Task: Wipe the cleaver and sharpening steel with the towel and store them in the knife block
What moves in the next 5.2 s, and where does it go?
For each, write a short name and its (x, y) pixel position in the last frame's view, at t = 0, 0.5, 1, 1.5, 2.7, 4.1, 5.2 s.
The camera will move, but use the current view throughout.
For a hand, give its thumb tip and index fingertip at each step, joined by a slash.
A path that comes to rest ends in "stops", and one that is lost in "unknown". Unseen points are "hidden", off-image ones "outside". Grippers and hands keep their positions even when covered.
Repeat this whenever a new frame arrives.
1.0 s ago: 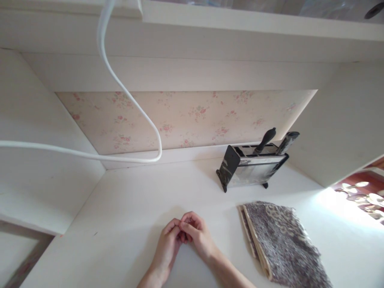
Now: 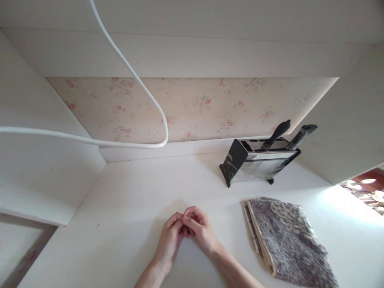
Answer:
sharpening steel with black handle: (272, 140) (272, 140) (272, 140) (272, 140) (272, 140) (272, 140) (316, 94)
left hand: (187, 218)/(187, 227) (186, 218)/(186, 228) (187, 218)/(186, 228) (186, 218)/(186, 228) (186, 218)/(186, 228) (204, 256)/(205, 251) (202, 254)/(206, 253)
right hand: (184, 216)/(185, 219) (183, 217)/(184, 220) (183, 216)/(184, 219) (183, 216)/(185, 220) (183, 217)/(184, 220) (292, 176)/(286, 174) (356, 45)/(333, 62)

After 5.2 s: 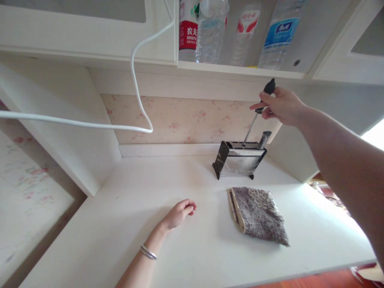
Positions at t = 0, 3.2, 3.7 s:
cleaver with dark handle: (264, 141) (215, 176) (150, 219)
sharpening steel with black handle: (259, 112) (126, 222) (121, 226)
left hand: (195, 208)/(197, 209) (122, 238)/(117, 246) (117, 239)/(113, 246)
right hand: (262, 92)/(262, 97) (214, 183)/(226, 172) (149, 247)/(140, 246)

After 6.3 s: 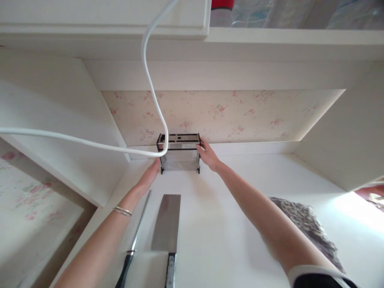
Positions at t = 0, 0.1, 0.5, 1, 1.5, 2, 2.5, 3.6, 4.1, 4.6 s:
black and silver knife block: (179, 153) (173, 152) (166, 151) (168, 155) stops
cleaver with dark handle: (169, 237) (169, 237) (169, 237) (167, 238) (167, 228) (158, 230) (157, 238) stops
gray-brown patterned towel: (303, 226) (303, 226) (303, 226) (303, 226) (260, 237) (205, 249) (209, 260) (198, 253) stops
left hand: (159, 159)/(161, 156) (155, 158)/(157, 155) (154, 166)/(154, 162) (174, 276)/(173, 268) (171, 268)/(178, 256) (162, 268)/(173, 257) (196, 257)/(195, 255) (213, 246)/(211, 253) stops

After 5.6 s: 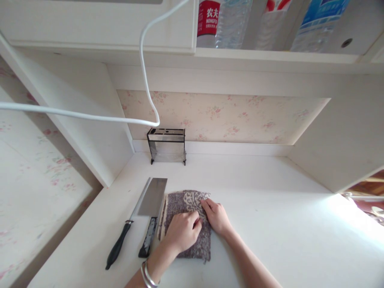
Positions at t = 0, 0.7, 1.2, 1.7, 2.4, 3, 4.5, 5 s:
left hand: (200, 219)/(197, 226) (200, 219)/(197, 225) (200, 219)/(197, 225) (199, 219)/(197, 226) (199, 218)/(197, 225) (199, 218)/(197, 226) (150, 130)/(151, 133) (157, 134)/(160, 135)
right hand: (203, 200)/(205, 212) (204, 200)/(206, 211) (204, 201)/(205, 211) (203, 201)/(205, 211) (203, 200)/(206, 211) (203, 201)/(205, 212) (180, 143)/(186, 136) (188, 142)/(186, 136)

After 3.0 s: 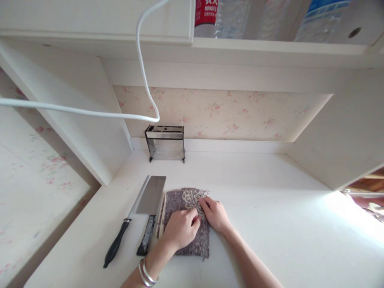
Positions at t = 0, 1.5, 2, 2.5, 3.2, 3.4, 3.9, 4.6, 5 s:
black and silver knife block: (166, 143) (167, 142) (172, 144) (202, 148) (206, 145) stops
gray-brown patterned towel: (184, 222) (184, 222) (184, 222) (184, 222) (184, 222) (184, 222) (184, 222) (181, 225) (208, 181)
left hand: (198, 217)/(196, 224) (148, 127)/(149, 131) (155, 131)/(158, 133) unknown
right hand: (201, 199)/(203, 210) (178, 141)/(184, 133) (186, 139)/(185, 134) (222, 144)/(220, 136) (225, 142)/(224, 133) (225, 147)/(228, 138) (210, 207)/(210, 208) (194, 224)/(191, 205) (210, 189)/(208, 181)

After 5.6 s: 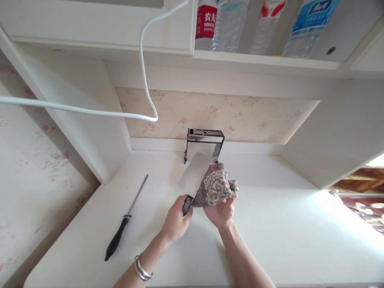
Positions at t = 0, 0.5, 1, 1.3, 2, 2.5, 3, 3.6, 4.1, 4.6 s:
cleaver with dark handle: (193, 180) (194, 180) (206, 183) (206, 201) (195, 194) (217, 184) (217, 216) (205, 193) (210, 192) (213, 193)
gray-brown patterned towel: (215, 186) (208, 193) (203, 198) (213, 195) (223, 186) (206, 199) (221, 194) (244, 191) (233, 202) (234, 194)
left hand: (191, 208)/(192, 200) (189, 208)/(191, 198) (191, 222)/(196, 207) (189, 227)/(197, 211) (168, 216)/(174, 209) (190, 213)/(195, 222) (182, 223)/(187, 231) (183, 218)/(184, 216) (198, 219)/(198, 210) (215, 224)/(210, 218)
right hand: (226, 191)/(211, 183) (207, 196)/(204, 191) (203, 198)/(201, 195) (213, 192)/(211, 190) (234, 187)/(229, 182) (204, 197)/(202, 193) (220, 191)/(219, 189) (259, 189)/(248, 182) (241, 198)/(227, 196) (246, 195)/(227, 183)

